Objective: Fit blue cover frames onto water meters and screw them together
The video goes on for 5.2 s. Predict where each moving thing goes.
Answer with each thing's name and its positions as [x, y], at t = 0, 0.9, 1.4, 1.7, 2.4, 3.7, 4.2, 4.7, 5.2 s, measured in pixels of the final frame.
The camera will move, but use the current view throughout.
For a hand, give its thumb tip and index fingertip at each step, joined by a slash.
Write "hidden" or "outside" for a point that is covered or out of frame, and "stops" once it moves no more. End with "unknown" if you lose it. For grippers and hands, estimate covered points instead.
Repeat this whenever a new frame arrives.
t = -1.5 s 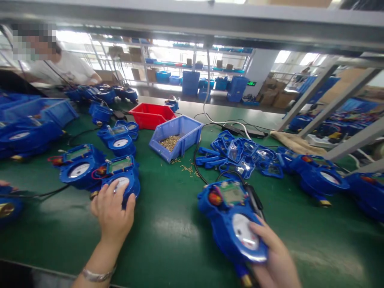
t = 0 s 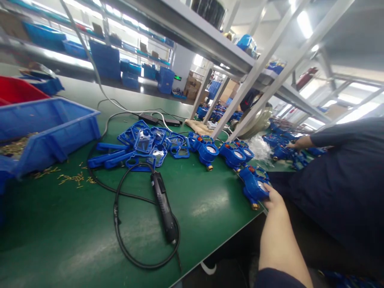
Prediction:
blue water meter: [255, 186] [161, 220] [56, 260] [50, 257] [44, 255] [31, 261] stops
right hand: [268, 175]/[267, 175] [169, 217]/[174, 199] [77, 242]/[102, 211] [143, 156]/[150, 143] [43, 231]/[77, 190] [25, 231]/[54, 203] [28, 228]/[57, 201] [30, 223]/[55, 202] [30, 222]/[58, 201]

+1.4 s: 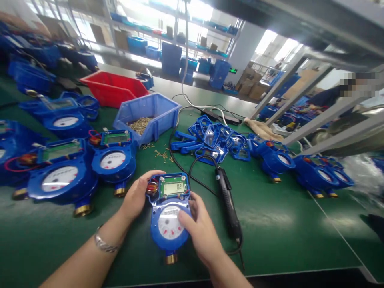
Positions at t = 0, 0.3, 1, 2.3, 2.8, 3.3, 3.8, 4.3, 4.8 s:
right hand: [182, 209]/[189, 190] [218, 153]/[224, 142] [169, 192]/[176, 169] [161, 188]/[168, 174] [162, 187]/[169, 173] [163, 184]/[169, 173] [162, 183]/[170, 173] [162, 181]/[169, 173] [158, 184]/[169, 174]

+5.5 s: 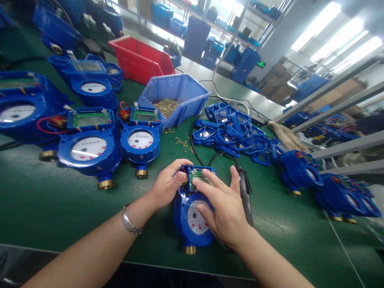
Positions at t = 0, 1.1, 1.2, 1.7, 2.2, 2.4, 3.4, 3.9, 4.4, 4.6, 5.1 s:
blue water meter: [195, 208] [196, 207] [196, 208] [195, 197] stops
blue cover frame: hidden [247, 125] [247, 126] [265, 209] [274, 248] [268, 247] [278, 265] [268, 248] [259, 240] [268, 251] [245, 247]
left hand: [185, 170]/[192, 167] [176, 166]/[191, 165] [176, 166]/[191, 165] [208, 196]/[226, 180] [267, 218]/[271, 202] [259, 238]/[258, 189] [268, 263]/[266, 224] outside/[270, 271] outside/[276, 254] outside [239, 254]/[242, 246]
right hand: [196, 203]/[190, 188] [243, 135]/[240, 132] [249, 136]/[248, 132] [284, 217]/[273, 199] [314, 285]/[257, 222] [291, 257]/[256, 223] [297, 257]/[253, 228] [302, 251]/[260, 225] [289, 252]/[251, 223] outside/[265, 232] [231, 240]/[273, 222]

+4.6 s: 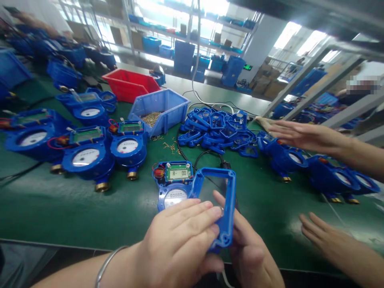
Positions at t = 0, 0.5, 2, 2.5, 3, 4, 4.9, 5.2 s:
blue cover frame: [212, 206] [191, 203] [204, 174] [204, 175] [200, 174] [175, 166] [171, 170] [170, 170]
left hand: [217, 262]/[222, 236] [172, 198]/[186, 201] [162, 171]/[165, 166] [163, 165]/[165, 172] [163, 166]/[165, 166] [162, 174]/[166, 170] [162, 176]/[170, 164] [160, 177]/[168, 164]
right hand: [251, 245]/[219, 199] [196, 211]/[209, 181] [206, 191]/[199, 164] [204, 191]/[199, 166] [201, 189]/[196, 165] [177, 179]/[171, 152] [176, 181]/[168, 157] [175, 181]/[167, 157]

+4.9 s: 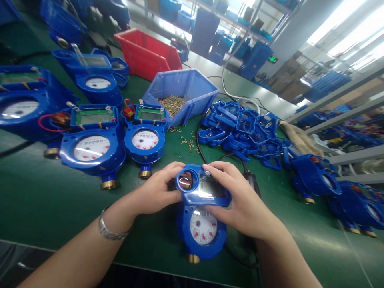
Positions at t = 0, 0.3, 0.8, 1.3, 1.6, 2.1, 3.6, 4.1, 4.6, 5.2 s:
blue water meter: [202, 216] [201, 216] [200, 215] [201, 215] [202, 216] [206, 215] [203, 216] [203, 216] [205, 219] [210, 214]
blue cover frame: [203, 186] [202, 186] [201, 185] [202, 184] [203, 186] [208, 185] [204, 186] [202, 186] [205, 189] [207, 249]
left hand: [191, 193]/[199, 175] [190, 194]/[198, 176] [186, 193]/[195, 183] [180, 189]/[178, 168] [192, 190]/[188, 163] [208, 196]/[197, 171] [203, 197]/[193, 173] [205, 196]/[194, 173] [210, 204]/[205, 182] [182, 206]/[202, 200]
right hand: [207, 201]/[201, 168] [206, 201]/[199, 167] [206, 201]/[198, 167] [209, 200]/[200, 166] [210, 202]/[201, 168] [214, 202]/[204, 170] [224, 176]/[212, 159] [214, 162]/[210, 174] [220, 162]/[209, 173] [228, 236]/[233, 213]

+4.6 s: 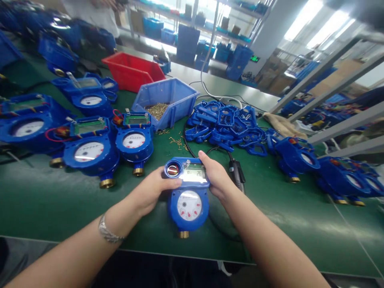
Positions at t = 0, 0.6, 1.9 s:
blue water meter: [188, 197] [191, 192] [186, 204]
blue cover frame: [187, 173] [190, 219] [169, 229]
left hand: [187, 180]/[187, 168] [170, 192]/[181, 179] [182, 198]/[184, 195]
right hand: [197, 149]/[190, 160] [211, 210]/[205, 184] [190, 212]/[187, 208]

